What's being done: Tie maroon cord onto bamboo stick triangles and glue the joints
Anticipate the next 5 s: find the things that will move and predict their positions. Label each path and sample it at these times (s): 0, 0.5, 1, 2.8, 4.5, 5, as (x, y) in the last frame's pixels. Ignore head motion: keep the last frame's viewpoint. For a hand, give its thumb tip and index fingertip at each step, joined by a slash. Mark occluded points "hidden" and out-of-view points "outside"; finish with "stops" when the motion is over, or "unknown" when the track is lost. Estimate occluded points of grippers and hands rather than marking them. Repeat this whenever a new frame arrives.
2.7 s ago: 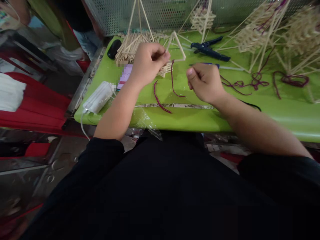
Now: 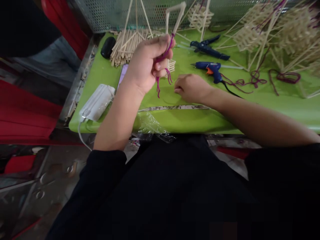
small bamboo stick triangle: (174, 20) (176, 22) (177, 27) (178, 23) (188, 33) (178, 29)
maroon cord piece: (163, 57) (165, 58) (166, 60) (168, 59) (176, 67) (170, 67)
left hand: (170, 33)/(170, 44) (172, 38)/(175, 46) (173, 41)/(172, 49) (177, 38)/(173, 49) (184, 43)/(179, 54) (181, 34)/(179, 49)
right hand: (176, 91)/(177, 93) (180, 84)/(181, 85) (187, 91)/(190, 91) (231, 91)/(225, 89) (199, 94)/(196, 86) (220, 49)/(212, 59)

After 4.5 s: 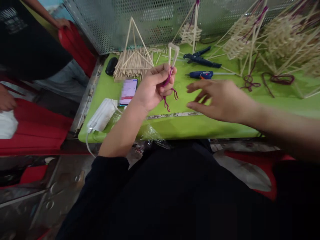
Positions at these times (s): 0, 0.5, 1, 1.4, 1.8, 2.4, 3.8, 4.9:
small bamboo stick triangle: (173, 57) (164, 56) (170, 59) (171, 61) (178, 70) (188, 83) stops
maroon cord piece: (167, 83) (163, 82) (164, 81) (173, 85) (175, 89) (183, 91) (179, 89) (183, 93)
left hand: (171, 64)/(168, 73) (167, 60)/(167, 70) (171, 67)/(166, 76) (174, 68)/(167, 77) (181, 75)/(177, 82) (181, 84)/(179, 91) (180, 71)/(172, 79) (175, 87)/(178, 90)
right hand: (189, 104)/(187, 97) (207, 62)/(202, 71) unknown

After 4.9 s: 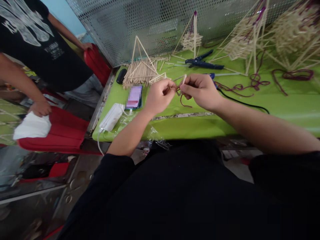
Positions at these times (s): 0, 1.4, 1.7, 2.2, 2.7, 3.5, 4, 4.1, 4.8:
small bamboo stick triangle: (183, 83) (184, 85) (184, 83) (183, 87) (183, 91) (184, 101) (185, 105) (185, 105) (177, 102)
left hand: (173, 90)/(176, 92) (169, 88)/(171, 90) (171, 79)/(169, 84) (175, 77)/(174, 80) (179, 85)/(180, 82) (188, 91)/(184, 91) (190, 91)/(184, 96) (189, 88)/(183, 93) (186, 86)/(179, 91)
right hand: (176, 88)/(185, 91) (176, 88)/(188, 92) (175, 88)/(186, 91) (178, 85)/(192, 92) (182, 85)/(183, 83) (181, 91)/(182, 87) (185, 85)/(187, 81) (185, 88)/(186, 84) (180, 94)/(184, 91)

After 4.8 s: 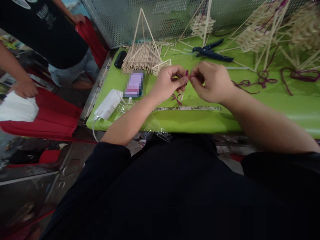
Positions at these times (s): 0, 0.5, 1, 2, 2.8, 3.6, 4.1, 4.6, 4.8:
small bamboo stick triangle: (182, 92) (186, 90) (187, 88) (189, 91) (192, 83) (190, 86) (194, 85) (189, 82) (188, 82)
maroon cord piece: (186, 79) (185, 83) (186, 82) (188, 79) (186, 74) (186, 74) (185, 71) stops
left hand: (195, 75)/(185, 80) (196, 70)/(185, 79) (194, 77)/(182, 79) (193, 78)/(182, 79) (189, 70)/(181, 77) (192, 71)/(182, 75) (187, 68)/(180, 71) (185, 63)/(177, 68) (185, 64)/(179, 68)
right hand: (187, 83)/(191, 80) (188, 85)/(191, 82) (185, 88)/(190, 83) (184, 82)/(193, 84) (186, 86)/(191, 73) (187, 74)/(192, 78) (187, 70)/(193, 76) (189, 68)/(197, 74) (188, 69)/(197, 74)

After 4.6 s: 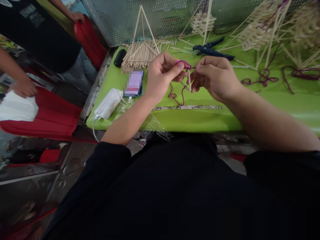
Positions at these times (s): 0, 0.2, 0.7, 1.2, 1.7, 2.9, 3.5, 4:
small bamboo stick triangle: (190, 81) (189, 80) (184, 79) (185, 81) (186, 83) (189, 82) (190, 81) (184, 84)
maroon cord piece: (186, 67) (186, 68) (185, 68) (189, 69) (183, 72) (182, 77) (185, 83) (185, 82)
left hand: (186, 61)/(177, 66) (185, 62)/(179, 67) (184, 58)/(175, 64) (181, 54)/(175, 65) (173, 53)/(171, 69) (181, 67)/(184, 59) (185, 68)/(184, 75) (189, 73)/(182, 81)
right hand: (190, 66)/(197, 72) (189, 67)/(197, 73) (184, 76)/(193, 72) (182, 77)/(192, 80) (181, 81)/(191, 81) (179, 82)/(191, 85) (182, 77)/(191, 82) (183, 81)/(187, 71)

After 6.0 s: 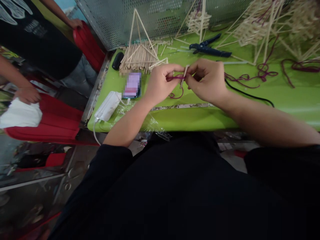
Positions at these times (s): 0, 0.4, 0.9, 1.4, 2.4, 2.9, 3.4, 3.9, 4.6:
small bamboo stick triangle: (184, 76) (185, 78) (183, 80) (185, 81) (185, 84) (186, 81) (190, 79) (189, 79) (193, 77)
maroon cord piece: (179, 80) (180, 79) (179, 76) (181, 78) (182, 73) (183, 75) (182, 75) (183, 74) (186, 73)
left hand: (180, 76)/(182, 73) (180, 77)/(180, 78) (183, 75)/(178, 80) (186, 78)/(180, 81) (185, 74)/(178, 80) (185, 74)/(179, 79) (185, 76)/(181, 75) (180, 70)/(176, 78) (184, 74)/(180, 81)
right hand: (179, 77)/(185, 78) (179, 75)/(187, 76) (178, 84)/(182, 70) (183, 80)/(182, 78) (181, 81)/(184, 79) (183, 79)/(183, 76) (182, 78)/(184, 76) (186, 77)/(184, 71) (186, 72)/(189, 74)

